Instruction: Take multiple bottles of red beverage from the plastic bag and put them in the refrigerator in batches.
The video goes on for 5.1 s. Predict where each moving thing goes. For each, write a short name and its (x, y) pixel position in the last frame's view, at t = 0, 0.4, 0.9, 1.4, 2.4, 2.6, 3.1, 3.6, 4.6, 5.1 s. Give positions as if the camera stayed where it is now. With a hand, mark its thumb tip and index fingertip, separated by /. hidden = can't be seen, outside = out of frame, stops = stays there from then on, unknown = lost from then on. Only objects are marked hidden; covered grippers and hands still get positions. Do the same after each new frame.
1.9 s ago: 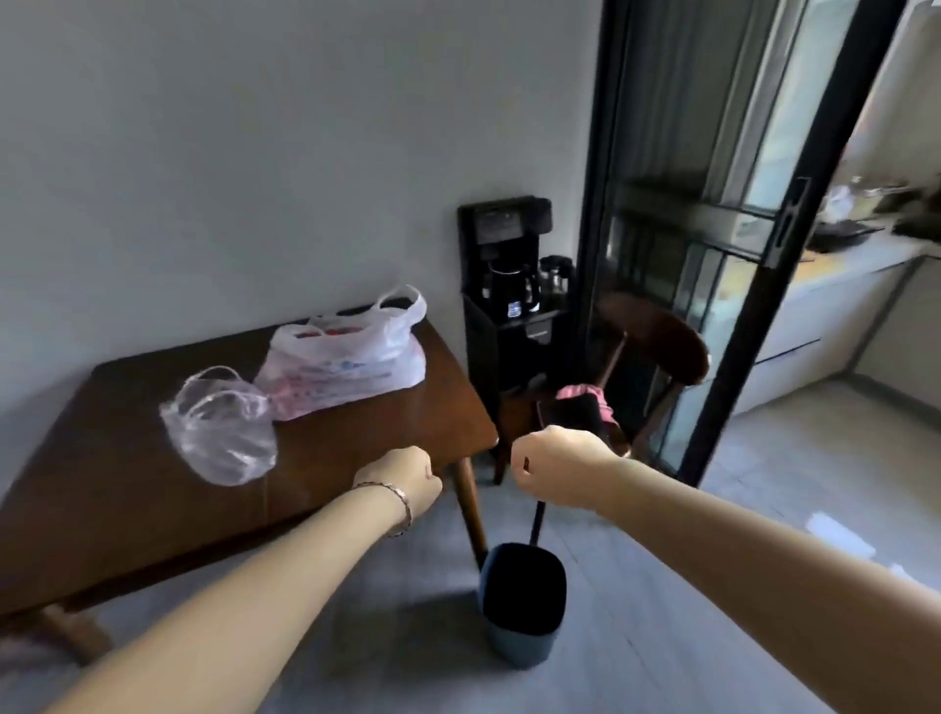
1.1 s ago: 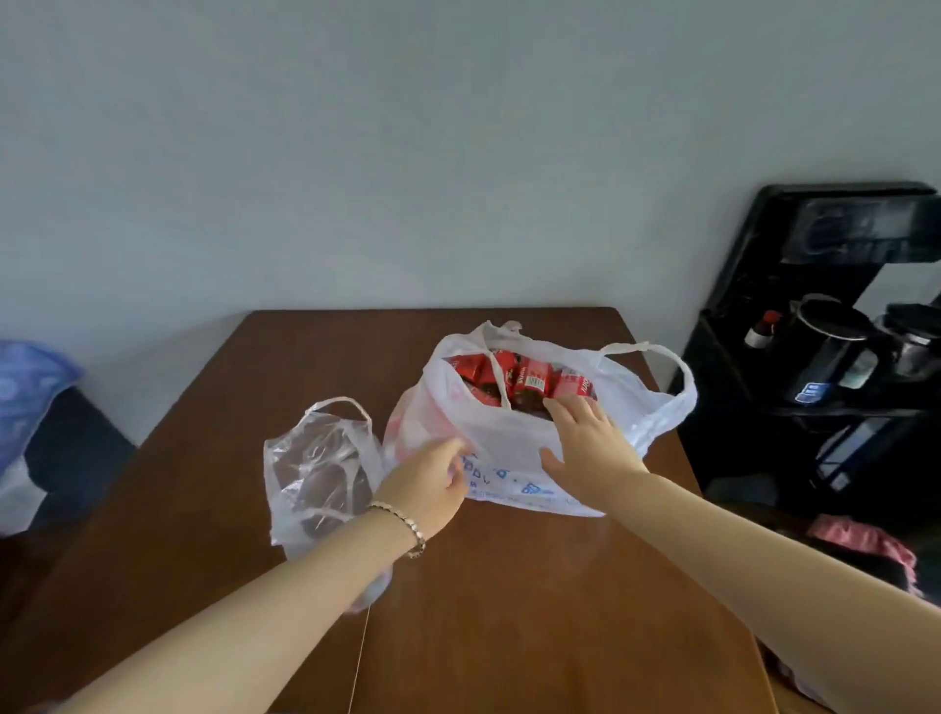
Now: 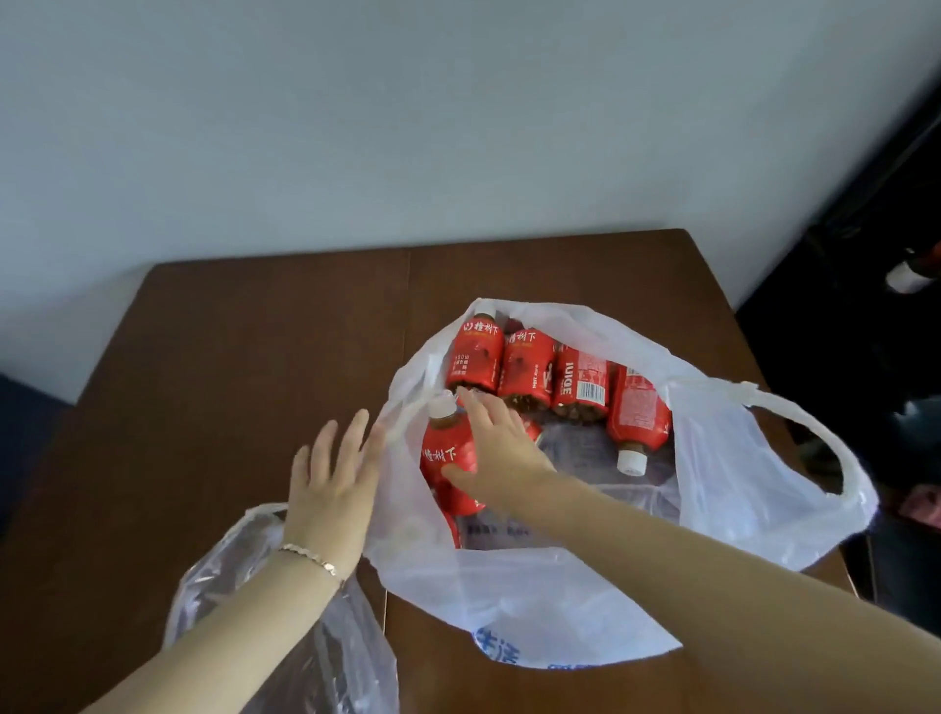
red soda can: (518, 427) (518, 427) (518, 427) (518, 427) (547, 405) (543, 423) (443, 490) hidden hidden hidden
red juice bottle with white cap: (448, 459) (475, 486) (551, 543) hidden hidden hidden (640, 628) hidden hidden hidden
red juice bottle with white cap: (450, 529) (449, 524) (452, 535) (526, 524) (489, 522) (489, 516) (559, 479) hidden hidden hidden
left hand: (372, 536)/(379, 425) (457, 501)/(450, 501) (465, 520)/(450, 494) (532, 500)/(509, 465) (556, 434)/(530, 374) (564, 452)/(525, 364) (517, 531)/(494, 386) unknown
right hand: (445, 455)/(456, 384) (479, 454)/(479, 450) (539, 493)/(542, 486) (498, 548)/(518, 486) (504, 516)/(530, 500) (501, 504)/(530, 496) (553, 473)/(609, 505) unknown

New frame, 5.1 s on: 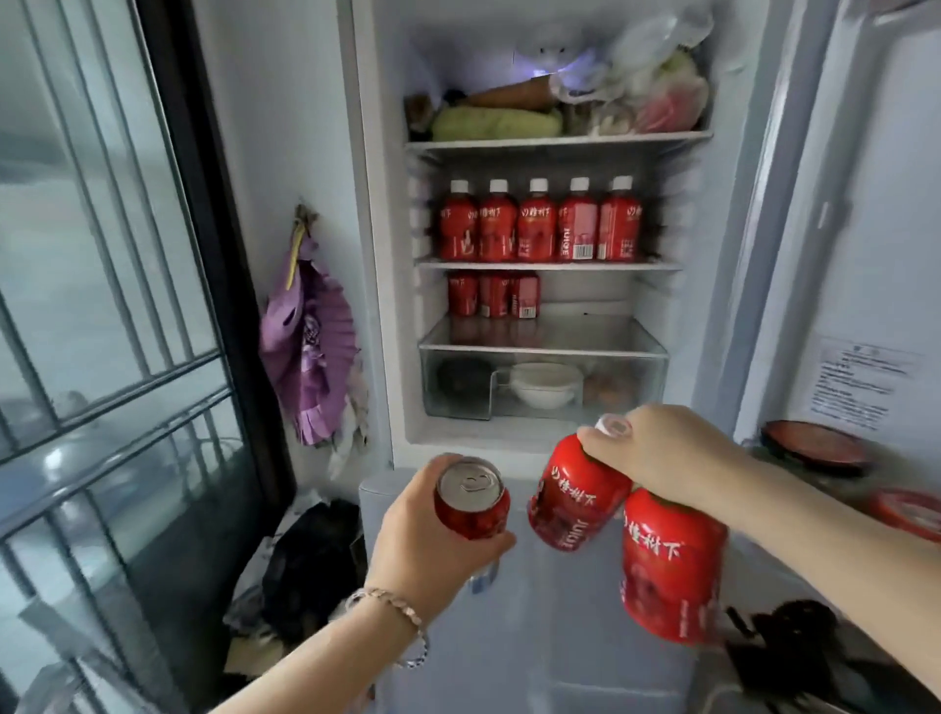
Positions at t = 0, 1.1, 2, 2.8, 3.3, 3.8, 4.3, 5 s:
red soda can: (472, 511) (476, 302) (474, 301) (474, 301) (474, 301) (474, 301) (474, 304) (468, 293)
red juice bottle with white cap: (672, 556) (546, 345) (564, 325) (567, 311) (555, 301) (545, 290) stops
red juice bottle with white cap: (579, 490) (511, 310) (517, 307) (518, 308) (518, 308) (557, 304) (545, 310) (499, 301)
left hand: (513, 543)/(482, 476) (491, 303)/(462, 281) (535, 322)/(518, 283) (534, 327)/(517, 285) (534, 327)/(517, 286) (553, 318)/(559, 270) (492, 313)/(453, 286) (483, 304)/(441, 287)
right hand: (573, 420)/(631, 457) (499, 276)/(526, 294) (549, 274)/(565, 275) (544, 310)/(585, 304) (545, 312)/(557, 309) (561, 290)/(569, 286) (543, 279)/(556, 278) (488, 293)/(512, 278)

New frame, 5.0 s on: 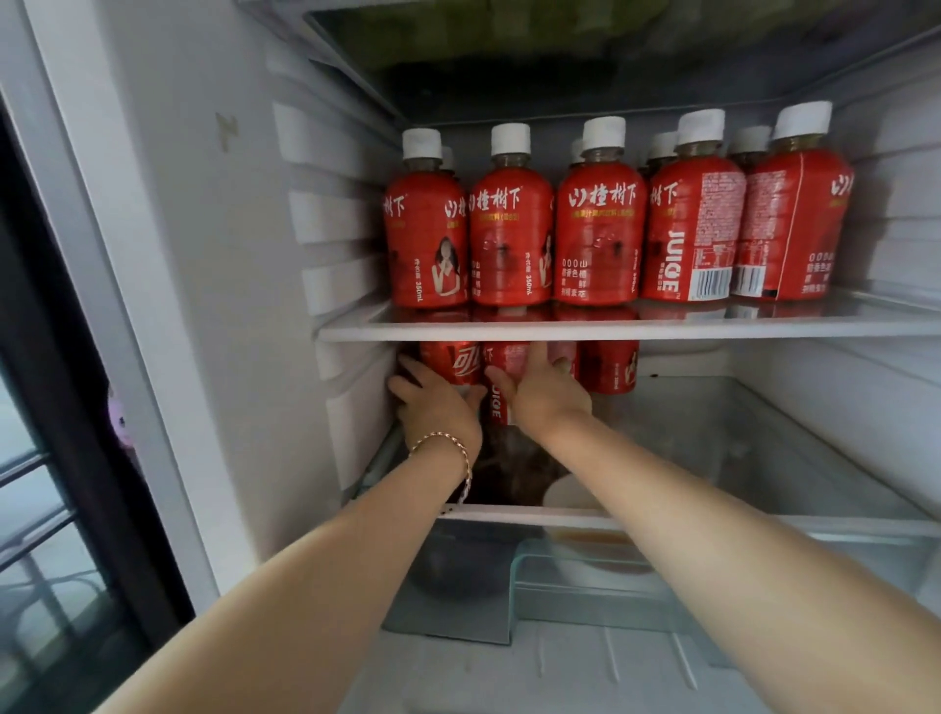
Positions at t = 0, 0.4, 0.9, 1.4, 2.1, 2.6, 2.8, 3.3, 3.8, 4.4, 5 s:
red soda can: (451, 364) (436, 369) (435, 375) (435, 375) hidden hidden hidden hidden hidden hidden hidden
left hand: (482, 384)/(398, 352) (450, 398)/(429, 371) (451, 435)/(454, 434) unknown
right hand: (491, 362)/(534, 327) (485, 395)/(514, 361) (511, 422)/(504, 433) outside unknown

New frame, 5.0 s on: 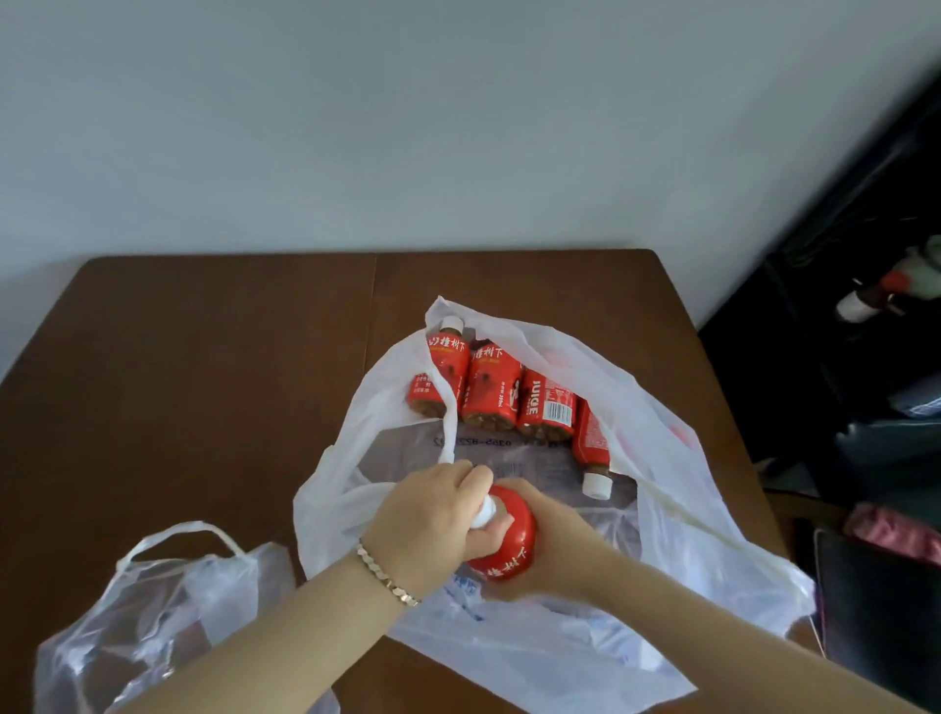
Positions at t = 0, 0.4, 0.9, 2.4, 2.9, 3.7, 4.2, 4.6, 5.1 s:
red juice bottle with white cap: (501, 533) (474, 514) (475, 530) hidden hidden (504, 711) hidden hidden hidden
red juice bottle with white cap: (594, 442) (594, 439) (533, 509) (523, 532) (523, 545) (660, 515) hidden hidden hidden
red juice bottle with white cap: (547, 406) (547, 406) (547, 406) (587, 505) (616, 500) outside hidden hidden hidden
left hand: (511, 515)/(481, 511) (489, 495)/(478, 463) (513, 592)/(471, 530) (501, 534)/(498, 481) (498, 536)/(493, 487) (728, 533)/(637, 449) unknown
right hand: (472, 593)/(469, 493) (582, 499)/(573, 471) (517, 493)/(510, 494) (569, 529)/(589, 457) (545, 474)/(539, 446) (885, 560)/(890, 531) unknown

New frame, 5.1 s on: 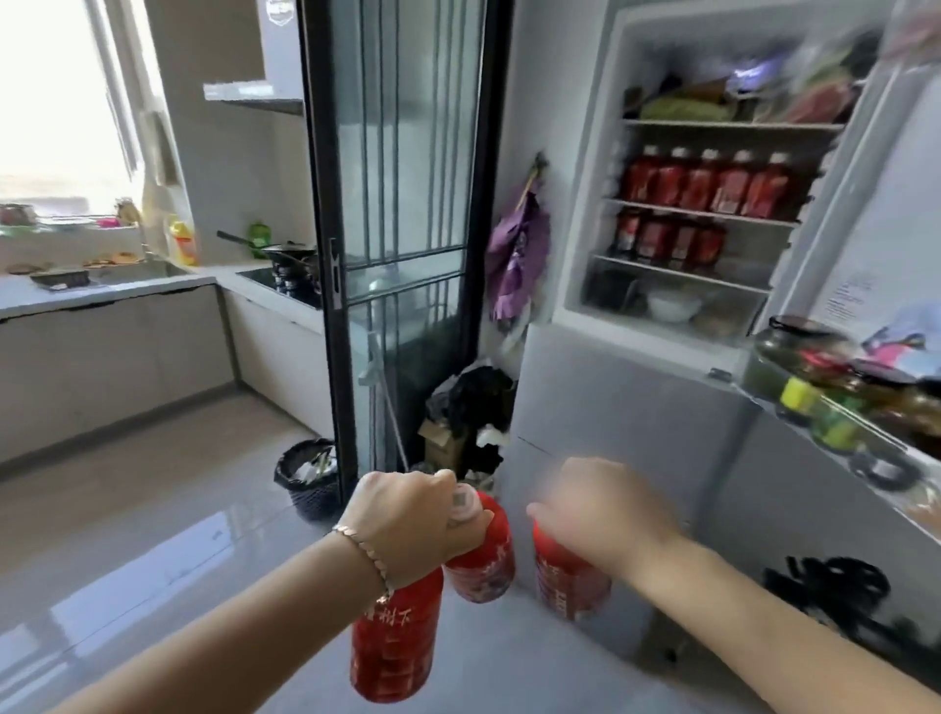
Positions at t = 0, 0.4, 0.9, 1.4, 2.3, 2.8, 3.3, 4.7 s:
red juice bottle with white cap: (396, 630) (494, 369) (574, 277) (613, 247) (616, 248) (614, 250) (614, 252) (630, 239)
red juice bottle with white cap: (479, 549) (550, 347) (614, 260) (646, 230) (647, 232) (648, 235) (647, 236) (703, 248)
red juice bottle with white cap: (570, 567) (598, 365) (648, 279) (681, 241) (702, 245) (683, 244) (675, 240) (671, 239)
left hand: (496, 498)/(439, 507) (569, 324)/(540, 324) (628, 238)/(604, 241) (656, 215)/(635, 216) (660, 217)/(640, 217) (661, 217)/(641, 218) (660, 217)/(641, 216) (649, 204)/(639, 214)
right hand: (521, 493)/(555, 490) (588, 335)/(609, 339) (654, 257)/(661, 262) (689, 220)/(693, 228) (709, 226)/(727, 233) (675, 227)/(697, 224) (668, 244)/(691, 233) (691, 239)/(727, 231)

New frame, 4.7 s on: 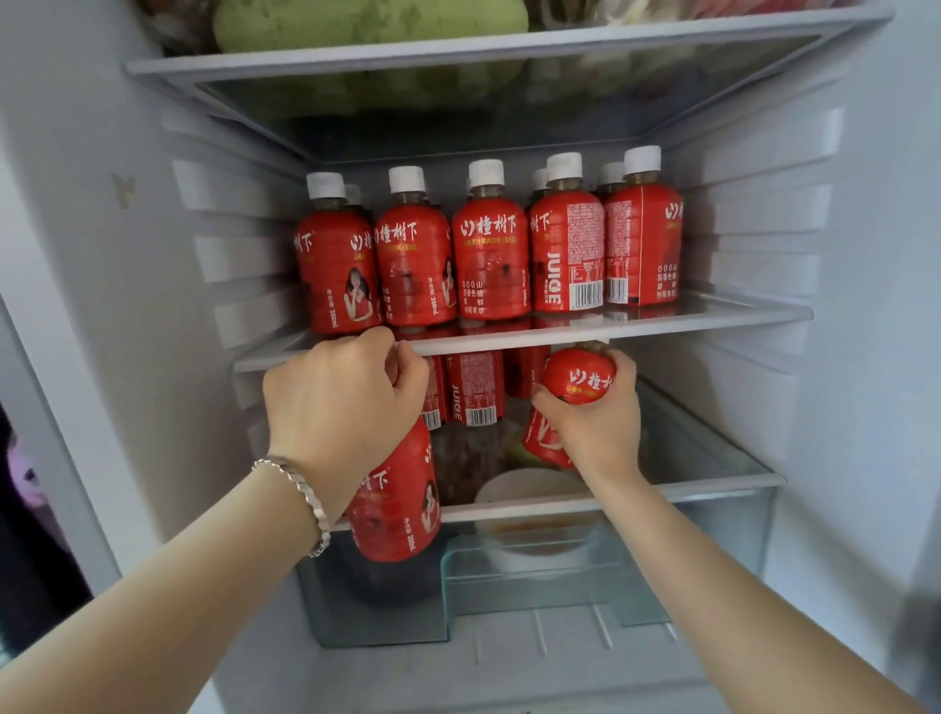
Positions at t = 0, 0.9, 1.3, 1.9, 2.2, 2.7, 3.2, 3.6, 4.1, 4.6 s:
red juice bottle with white cap: (391, 486) (384, 487) (380, 479) (413, 457) (428, 425) (393, 415) (346, 402) (362, 393) (320, 430) hidden
red juice bottle with white cap: (569, 402) (533, 379) (531, 383) (531, 383) (531, 383) (531, 383) (531, 383) (531, 383) (531, 383) hidden
left hand: (398, 346)/(381, 390) (377, 341)/(370, 383) (364, 328)/(369, 369) (312, 397)/(318, 355) (307, 400)/(318, 343) (306, 403)/(316, 350) (310, 401)/(321, 339) (309, 407)/(326, 340) (193, 548)/(225, 518) unknown
right hand: (531, 386)/(594, 344) (512, 383)/(563, 345) (337, 520)/(364, 362) (399, 429)/(443, 394) (400, 408)/(457, 359) (366, 417)/(415, 359) (305, 394)/(358, 360) (339, 432)/(384, 377) (306, 540)/(321, 537) unknown

